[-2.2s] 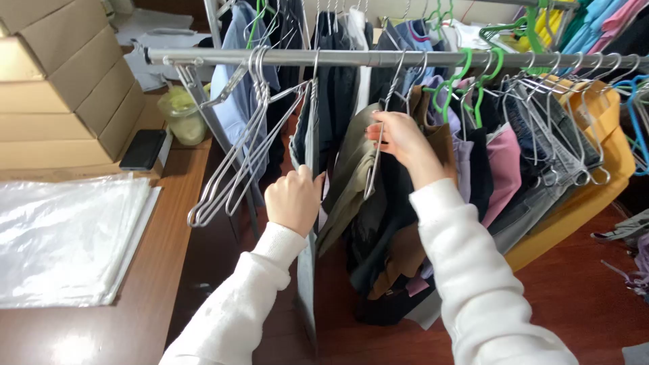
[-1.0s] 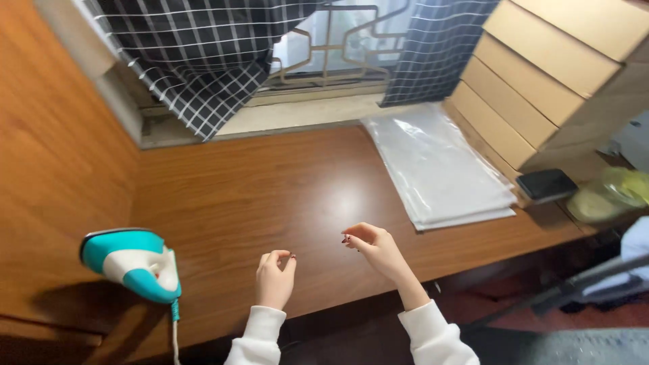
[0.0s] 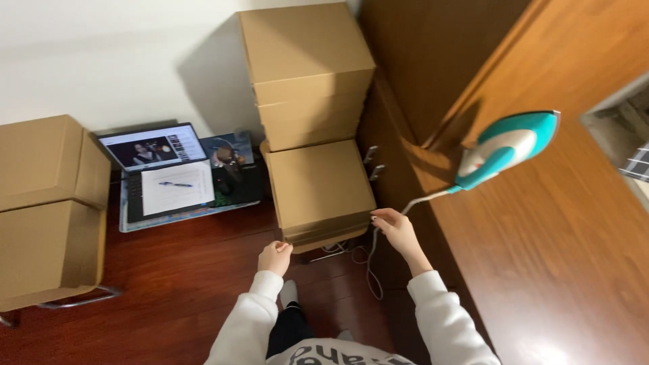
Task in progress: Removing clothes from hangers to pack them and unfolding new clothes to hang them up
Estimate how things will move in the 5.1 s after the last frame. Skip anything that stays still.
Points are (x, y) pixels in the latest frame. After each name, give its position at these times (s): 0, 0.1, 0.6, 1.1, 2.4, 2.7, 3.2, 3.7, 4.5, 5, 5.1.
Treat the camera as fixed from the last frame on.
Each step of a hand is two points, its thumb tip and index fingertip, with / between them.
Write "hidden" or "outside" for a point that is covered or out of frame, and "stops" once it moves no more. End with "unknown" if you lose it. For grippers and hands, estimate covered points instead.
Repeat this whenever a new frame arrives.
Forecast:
brown cardboard mailer box: (319, 186) (319, 186) (319, 186) (316, 177) (305, 204) (291, 214) (384, 304) (541, 361) (644, 303) outside outside
left hand: (291, 248)/(287, 248) (280, 242)/(278, 244) (281, 212)/(265, 211) (292, 200)/(267, 197) (270, 213)/(254, 202) (227, 248)/(232, 193) (288, 299)/(328, 228) (446, 328)/(488, 281) (559, 276)/(591, 243) (602, 257)/(612, 219) (588, 242)/(579, 214)
right hand: (373, 220)/(372, 214) (367, 211)/(366, 204) (353, 189)/(368, 184) (349, 179)/(368, 177) (345, 207)/(361, 200) (328, 247)/(359, 231) outside outside outside outside outside

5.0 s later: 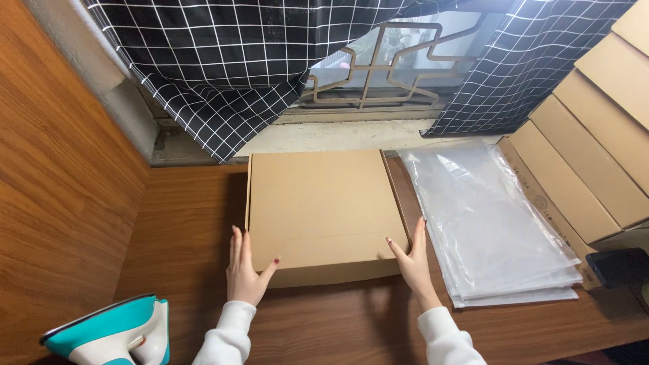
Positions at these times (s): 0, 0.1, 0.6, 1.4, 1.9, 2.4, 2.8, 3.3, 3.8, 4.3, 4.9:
brown cardboard mailer box: (324, 213) (325, 212) (327, 211) (338, 194) (323, 177) (306, 171) stops
clear plastic bag with folded gray garment: hidden hidden hidden (312, 189) (312, 189) (312, 189) (312, 189) (306, 213) (308, 216) (352, 227) (477, 255)
left hand: (277, 260)/(245, 231) (261, 259)/(235, 246) (253, 272)/(259, 285) (233, 206)/(225, 178) (311, 256)/(296, 274) (292, 291)/(274, 314) (277, 249)/(268, 250) (262, 223)/(249, 222) (264, 218)/(254, 215) (297, 223)/(281, 210) (441, 237)/(428, 221)
right hand: (391, 242)/(422, 219) (406, 246)/(431, 232) (406, 261)/(409, 260) (439, 179)/(471, 141) (386, 53)/(453, 23) (340, 35)/outside (343, 85)/(348, 64) (347, 212)/(362, 200) (345, 208)/(349, 211) (409, 215)/(409, 211) (524, 256)/(537, 244)

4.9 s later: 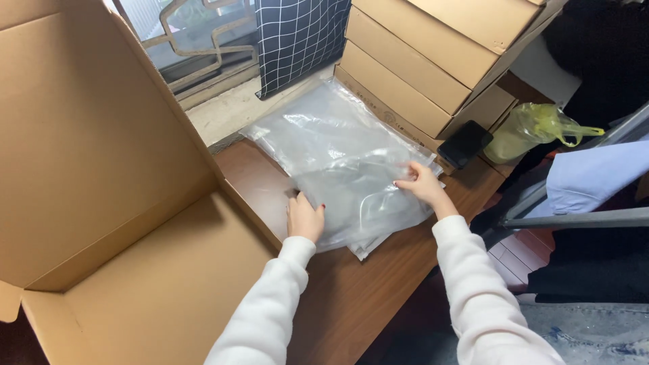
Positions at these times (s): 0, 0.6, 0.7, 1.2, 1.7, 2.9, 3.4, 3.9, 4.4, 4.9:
brown cardboard mailer box: (127, 238) (127, 238) (127, 238) (127, 238) (132, 247) (188, 286) (184, 293) (172, 300) (104, 284) (109, 257)
clear plastic bag with folded gray garment: (360, 201) (355, 207) (351, 211) (343, 231) stops
left hand: (321, 208)/(303, 196) (330, 227)/(317, 207) (323, 220)/(312, 203) outside outside outside outside outside outside outside
right hand: (393, 185)/(399, 167) (367, 193)/(376, 175) (360, 180)/(370, 159) (160, 127)/(190, 94) (165, 196)/(178, 152) (323, 270)/(313, 225) (301, 273)/(294, 242) (273, 287)/(260, 250) (233, 192)/(215, 170) (221, 131)/(253, 157)

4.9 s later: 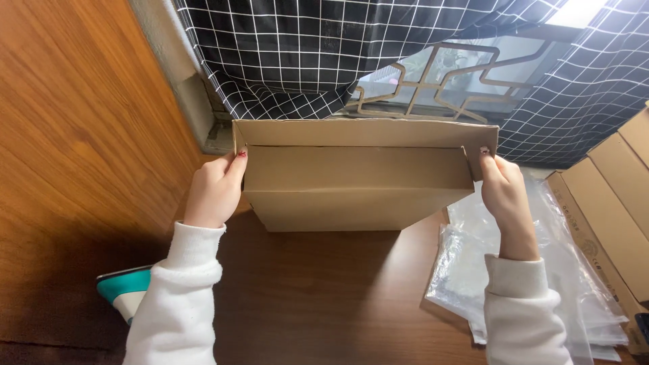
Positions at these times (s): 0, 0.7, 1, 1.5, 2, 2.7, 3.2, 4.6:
brown cardboard mailer box: (357, 177) (352, 185) (350, 188) (340, 212) (336, 215) (340, 217) (347, 247) outside
left hand: (243, 152)/(231, 184) (233, 130)/(229, 143) (252, 181)/(228, 145) (267, 262)/(242, 226) (317, 248)/(306, 224) (286, 245)/(269, 220) (281, 270)/(265, 242) unknown
right hand: (485, 150)/(493, 177) (507, 133)/(478, 138) (468, 182)/(485, 147) (440, 261)/(460, 229) (349, 245)/(359, 218) (386, 245)/(409, 223) (398, 276)/(417, 252) outside

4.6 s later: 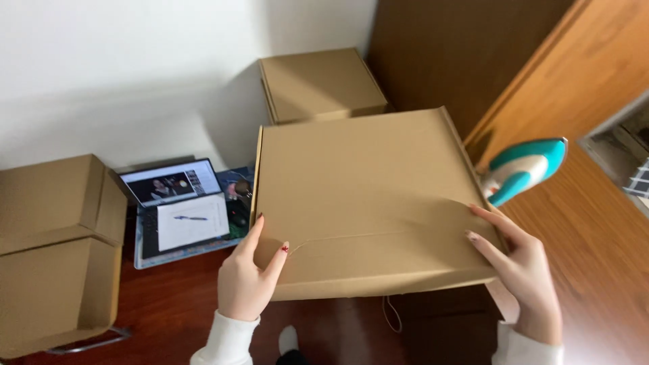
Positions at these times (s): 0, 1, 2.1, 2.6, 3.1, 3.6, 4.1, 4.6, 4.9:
brown cardboard mailer box: (365, 203) (322, 86) (321, 87) (321, 87) hidden hidden hidden hidden hidden
left hand: (284, 248)/(262, 218) (292, 92)/(275, 83) (331, 125)/(320, 112) (406, 226)/(405, 218) (566, 355)/(565, 351) outside outside outside outside
right hand: (471, 237)/(472, 211) (366, 72)/(371, 65) (377, 122)/(385, 112) (454, 269)/(463, 262) outside outside outside outside outside

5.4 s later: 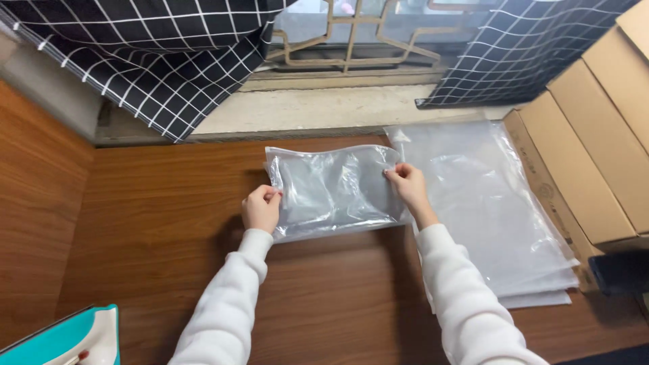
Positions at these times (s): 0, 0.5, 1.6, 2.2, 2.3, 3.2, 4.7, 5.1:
clear plastic bag with folded gray garment: (335, 191) (311, 171) (316, 229) (320, 230) (321, 229) (323, 227) (329, 215) (327, 220)
left hand: (278, 195)/(277, 193) (254, 180)/(249, 172) (258, 324)/(250, 318) (274, 332)/(256, 316) (302, 337)/(293, 314) (322, 320)/(316, 327) (359, 299)/(343, 313) (293, 168)/(287, 161)
right hand: (386, 175)/(389, 174) (361, 153)/(371, 148) (419, 291)/(410, 281) (415, 300)/(414, 296) (414, 299)/(413, 296) (417, 298)/(415, 293) (325, 191)/(326, 189) (319, 175)/(322, 186)

